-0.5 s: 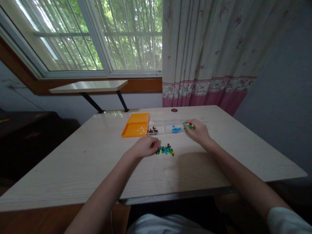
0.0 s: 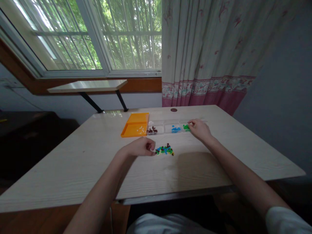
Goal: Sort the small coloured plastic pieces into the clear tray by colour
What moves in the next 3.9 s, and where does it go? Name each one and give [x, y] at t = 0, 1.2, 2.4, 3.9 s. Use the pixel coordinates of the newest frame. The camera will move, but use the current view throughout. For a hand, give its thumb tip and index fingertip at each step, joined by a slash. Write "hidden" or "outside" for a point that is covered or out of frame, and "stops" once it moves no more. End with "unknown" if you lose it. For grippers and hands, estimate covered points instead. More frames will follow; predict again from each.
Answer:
small blue plastic piece: hidden hidden [167, 142] [177, 132]
left hand: [154, 155]/[151, 152] [163, 149]/[163, 150] [167, 145]/[167, 145] [158, 155]/[153, 154]
right hand: [190, 125]/[188, 124] [169, 146]/[170, 146] [168, 143]/[165, 143] [180, 132]/[178, 133]

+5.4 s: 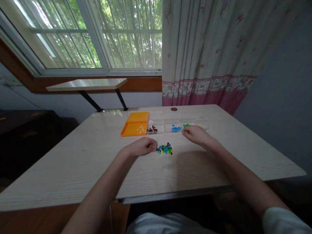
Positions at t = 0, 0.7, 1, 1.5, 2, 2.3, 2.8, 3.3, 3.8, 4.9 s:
small brown plastic piece: hidden [165, 143] [166, 141] [166, 141] [162, 135] [161, 133] [159, 131] [152, 128] hidden hidden
left hand: [157, 150]/[154, 152] [165, 144]/[164, 147] [165, 143]/[165, 143] [165, 143]/[165, 142] [161, 137]/[161, 135] [160, 135]/[160, 132] [158, 133]/[157, 131] [151, 129]/[150, 129] [156, 132]/[155, 131] [164, 143]/[165, 143]
right hand: [184, 132]/[183, 134] [167, 145]/[165, 143] [168, 143]/[167, 141] [169, 143]/[168, 141] [172, 145]/[169, 145] [172, 147]/[167, 147] [171, 148]/[167, 148] [171, 149]/[167, 149] [170, 145]/[168, 145] [169, 143]/[168, 141]

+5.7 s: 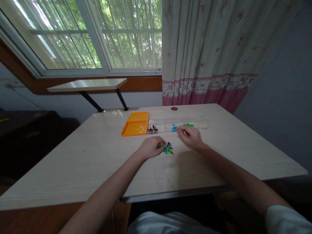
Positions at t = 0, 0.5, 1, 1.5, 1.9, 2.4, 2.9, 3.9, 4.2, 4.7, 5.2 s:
small green plastic piece: hidden hidden hidden [164, 136] [167, 138] [169, 135] [176, 130] [186, 124] [186, 124] hidden hidden
left hand: [165, 147]/[166, 145] [165, 147]/[167, 146] [163, 141]/[163, 140] [163, 136]/[165, 135] [166, 140]/[165, 139] [164, 139]/[163, 139] [160, 147]/[163, 146] [160, 147]/[163, 147] [160, 145]/[163, 146] [157, 147]/[160, 148] [165, 141]/[166, 141]
right hand: [178, 131]/[177, 130] [179, 131]/[178, 129] [180, 128]/[179, 127] [178, 128]/[177, 126] [169, 141]/[168, 138] [172, 138]/[170, 134] [178, 132]/[177, 129] [189, 126]/[189, 125] [189, 126]/[189, 123] [174, 142]/[172, 141] [167, 143]/[166, 144]

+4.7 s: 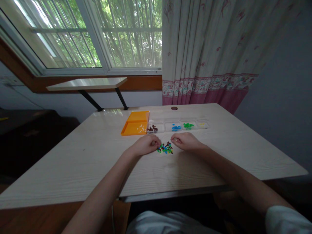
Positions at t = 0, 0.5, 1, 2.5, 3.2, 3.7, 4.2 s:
small blue plastic piece: hidden [166, 140] [167, 138] [177, 126] hidden hidden hidden
left hand: [157, 147]/[160, 147] [165, 140]/[166, 141] [166, 140]/[166, 140] [158, 145]/[157, 146] [157, 145]/[157, 147] [163, 142]/[163, 142] [164, 142]/[165, 143]
right hand: [173, 141]/[172, 141] [167, 143]/[166, 143] [167, 140]/[167, 140] [179, 128]/[178, 127] [175, 135]/[174, 136] [168, 144]/[166, 143] [167, 143]/[166, 142]

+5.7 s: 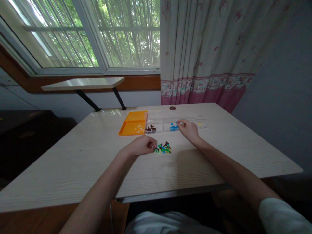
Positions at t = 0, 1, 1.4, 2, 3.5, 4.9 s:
small brown plastic piece: hidden [164, 142] [165, 140] [165, 139] [155, 128] hidden
left hand: [152, 150]/[153, 151] [160, 144]/[162, 143] [162, 142]/[162, 142] [162, 140]/[162, 141] [152, 130]/[152, 128] [164, 142]/[164, 140]
right hand: [178, 124]/[178, 123] [167, 143]/[165, 142] [168, 142]/[167, 141] [168, 141]/[167, 140] [172, 145]/[169, 145] [167, 141]/[165, 140]

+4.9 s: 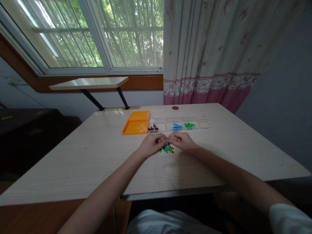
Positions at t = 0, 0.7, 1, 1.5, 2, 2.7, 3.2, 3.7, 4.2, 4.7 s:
small green plastic piece: [168, 139] [172, 132] [174, 130] [178, 128] [191, 122] hidden hidden hidden hidden hidden
small brown plastic piece: hidden hidden hidden hidden hidden [166, 140] [167, 139] [167, 138] [162, 132] [160, 130]
left hand: [166, 142]/[167, 140] [165, 140]/[169, 138] [164, 143]/[172, 142] [161, 142]/[165, 140] [160, 141]/[162, 140] [165, 140]/[165, 140] [165, 140]/[166, 139] [165, 139]/[166, 139] [160, 134]/[161, 133] [158, 133]/[159, 132]
right hand: [169, 141]/[168, 140] [174, 134]/[173, 133] [177, 132]/[176, 130] [180, 129]/[178, 128] [194, 122]/[192, 121] [168, 143]/[166, 140] [170, 141]/[168, 139] [170, 141]/[167, 138] [173, 142]/[170, 141] [173, 143]/[170, 141]

